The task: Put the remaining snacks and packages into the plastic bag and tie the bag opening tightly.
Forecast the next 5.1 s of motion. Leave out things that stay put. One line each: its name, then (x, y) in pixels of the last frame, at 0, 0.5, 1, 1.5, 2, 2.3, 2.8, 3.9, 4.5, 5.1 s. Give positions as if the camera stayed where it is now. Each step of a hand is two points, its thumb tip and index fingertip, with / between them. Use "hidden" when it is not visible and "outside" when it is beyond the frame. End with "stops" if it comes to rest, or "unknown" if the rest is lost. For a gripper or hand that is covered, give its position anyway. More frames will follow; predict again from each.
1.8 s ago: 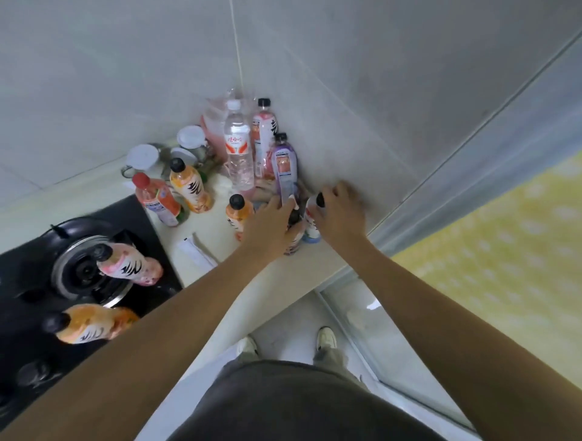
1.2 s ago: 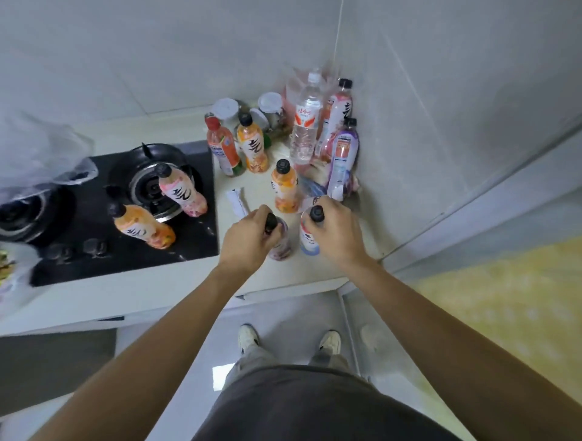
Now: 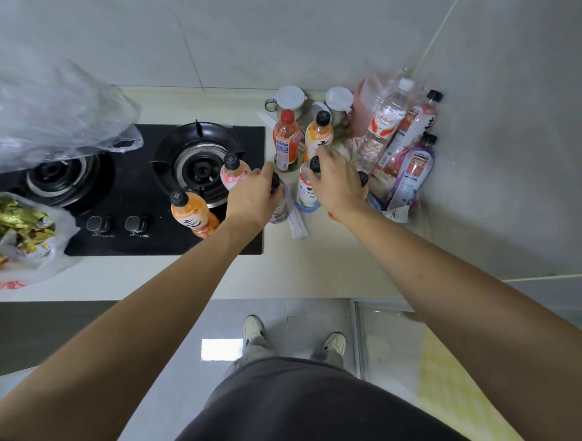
long white snack packet: (296, 219) (296, 219) (296, 219) (303, 228) (299, 221) (300, 225) (305, 235) (249, 264) (34, 337) outside
white snack packet with blue and brown print: (397, 215) (397, 215) (387, 215) (362, 234) (347, 244) (342, 248) (341, 248) (289, 263) (78, 297) outside
left hand: (280, 184)/(269, 178) (306, 239)/(299, 227) (322, 249)/(317, 223) (329, 286)/(323, 252) (317, 257)/(313, 228) (321, 273)/(306, 237) (315, 255)/(301, 241) (256, 270)/(248, 267) (47, 332)/(43, 336) outside
right hand: (307, 166)/(320, 160) (330, 212)/(338, 207) (374, 246)/(371, 225) (365, 276)/(362, 256) (343, 264)/(348, 238) (349, 266)/(351, 252) (343, 264)/(344, 239) (286, 258)/(286, 252) (74, 296)/(70, 288) outside

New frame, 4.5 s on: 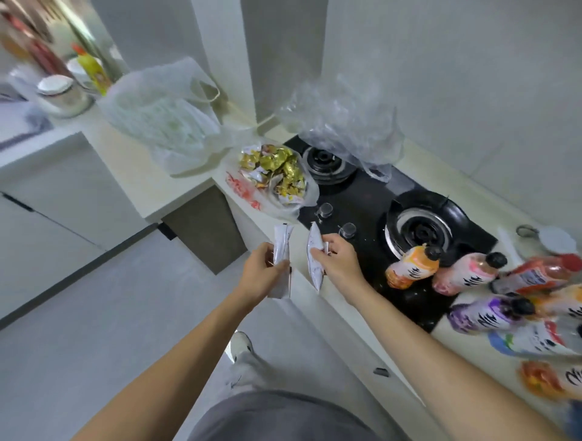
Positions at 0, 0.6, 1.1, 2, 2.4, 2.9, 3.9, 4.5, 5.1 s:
long white snack packet: (281, 257) (248, 168) (266, 149) (255, 154) (255, 154) (255, 154) hidden hidden hidden
white snack packet with blue and brown print: (316, 256) (283, 174) (281, 168) (285, 184) (285, 184) (285, 184) hidden hidden hidden
clear plastic snack bag with red print: (268, 179) (268, 179) (268, 179) (273, 184) (275, 190) (278, 192) (273, 176) (276, 172) (283, 184)
left hand: (288, 261)/(280, 260) (252, 169)/(249, 166) (263, 158)/(264, 153) (232, 156)/(235, 147) (235, 161)/(237, 150) (236, 147)/(236, 145) (236, 100)/(233, 111) (233, 101)/(236, 101) (248, 132)/(257, 128)
right hand: (313, 252)/(315, 245) (282, 170)/(288, 167) (282, 175)/(291, 165) (280, 184)/(295, 185) (296, 197)/(306, 197) (302, 196)/(300, 198) (304, 135)/(294, 139) (304, 120)/(294, 124) (302, 129)/(292, 132)

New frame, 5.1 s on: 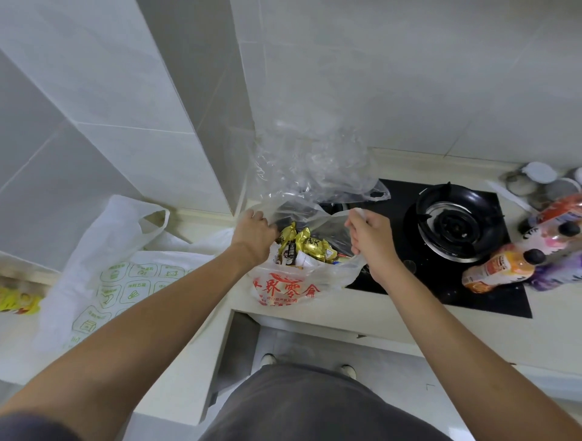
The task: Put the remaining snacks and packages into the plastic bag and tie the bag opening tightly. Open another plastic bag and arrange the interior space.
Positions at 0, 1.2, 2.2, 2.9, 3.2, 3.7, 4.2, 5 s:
clear plastic snack bag with red print: (303, 259) (337, 196) (407, 137) (395, 160) stops
white plastic bag with green print: (123, 282) (123, 282) (123, 282) (123, 282) (123, 282) (123, 282) (160, 306) (161, 313)
left hand: (264, 244)/(266, 232) (360, 15)/(358, 28) (437, 14)/(436, 26) (366, 71)/(352, 64) (260, 178)/(248, 167) (147, 241)/(136, 224) (144, 247)/(146, 237) (196, 231)/(162, 245)
right hand: (351, 218)/(349, 229) (417, 37)/(409, 56) (479, 27)/(477, 30) (388, 67)/(390, 65) (300, 155)/(298, 146) (207, 242)/(214, 227) (219, 244)/(221, 242) (246, 229)/(250, 244)

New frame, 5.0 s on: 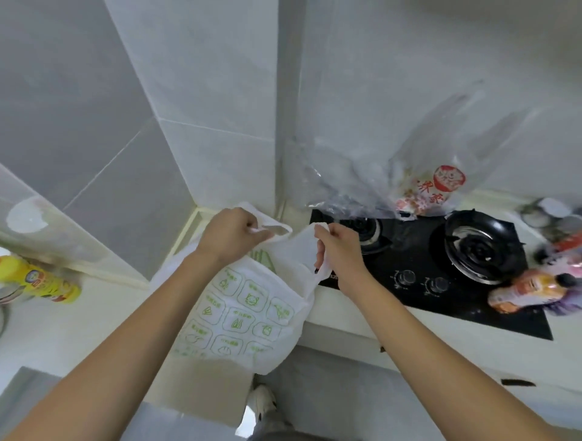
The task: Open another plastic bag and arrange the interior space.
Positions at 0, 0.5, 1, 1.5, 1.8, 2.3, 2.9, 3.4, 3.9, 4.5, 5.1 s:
white plastic bag with green print: (241, 305) (559, 437) outside outside outside outside outside outside outside outside outside
left hand: (272, 230)/(241, 240) (511, 312)/(488, 321) outside outside outside outside outside outside outside outside outside
right hand: (317, 232)/(321, 247) (565, 343)/(556, 360) outside outside outside outside outside outside outside outside outside

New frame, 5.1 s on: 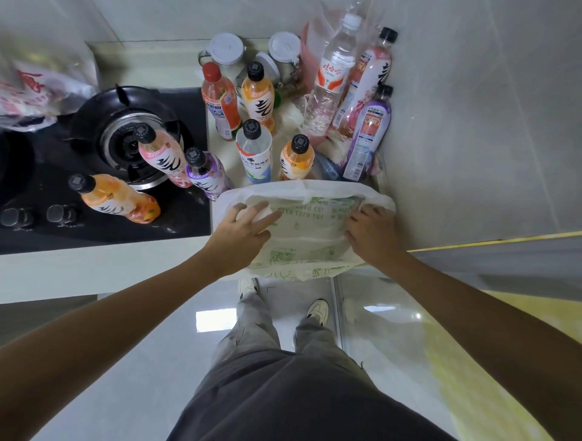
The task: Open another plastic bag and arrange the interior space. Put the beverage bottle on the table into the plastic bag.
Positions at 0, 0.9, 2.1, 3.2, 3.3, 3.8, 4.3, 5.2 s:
purple drink bottle with black cap: (207, 175) (207, 175) (207, 175) (207, 175) (211, 174) (212, 178) (221, 173) (252, 209)
orange drink bottle with black cap: (296, 159) (296, 159) (296, 159) (296, 159) (294, 164) (292, 163) (312, 154) (282, 203)
white plastic bag with green print: (305, 229) (300, 233) (297, 234) (286, 241) stops
left hand: (260, 240)/(257, 239) (260, 260)/(249, 211) (246, 260)/(241, 211) (229, 189)/(203, 162) (220, 174)/(194, 145) (208, 162)/(190, 156) (221, 145)/(200, 140) (253, 197)/(237, 194)
right hand: (356, 237)/(354, 230) (349, 265)/(338, 206) (344, 267)/(348, 205) (291, 168)/(309, 133) (282, 157)/(298, 135) (284, 149)/(303, 145) (313, 130)/(328, 128) (276, 192)/(296, 191)

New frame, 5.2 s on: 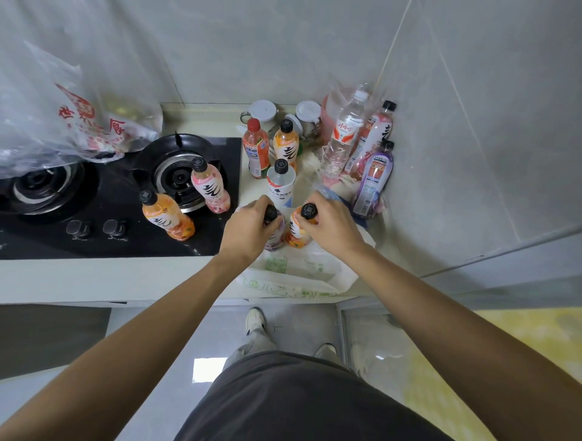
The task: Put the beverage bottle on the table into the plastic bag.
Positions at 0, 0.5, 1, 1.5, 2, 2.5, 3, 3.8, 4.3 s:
purple drink bottle with black cap: (275, 230) (262, 217) stops
white and blue drink bottle with black cap: (281, 185) (281, 185) (281, 185) (286, 180) (287, 179) (286, 178) (316, 162) (279, 247) (244, 242)
orange drink bottle with black cap: (301, 226) (289, 218) stops
purple drink bottle with black cap: (374, 179) (374, 179) (374, 179) (373, 174) (369, 176) (363, 166) (381, 181) (341, 274) (274, 248)
left hand: (279, 217)/(266, 214) (265, 204)/(252, 201) (271, 184)/(258, 175) (292, 164)/(281, 163) (293, 165)/(281, 163) (293, 165)/(282, 164) (327, 134)/(310, 130) (285, 218)/(265, 222) (251, 229)/(236, 228)
right hand: (297, 214)/(314, 214) (283, 207)/(296, 201) (320, 177)/(327, 179) (371, 157)/(393, 141) (364, 160)/(387, 138) (361, 155)/(371, 155) (365, 158)/(375, 154) (321, 233)/(331, 228) (289, 234)/(295, 228)

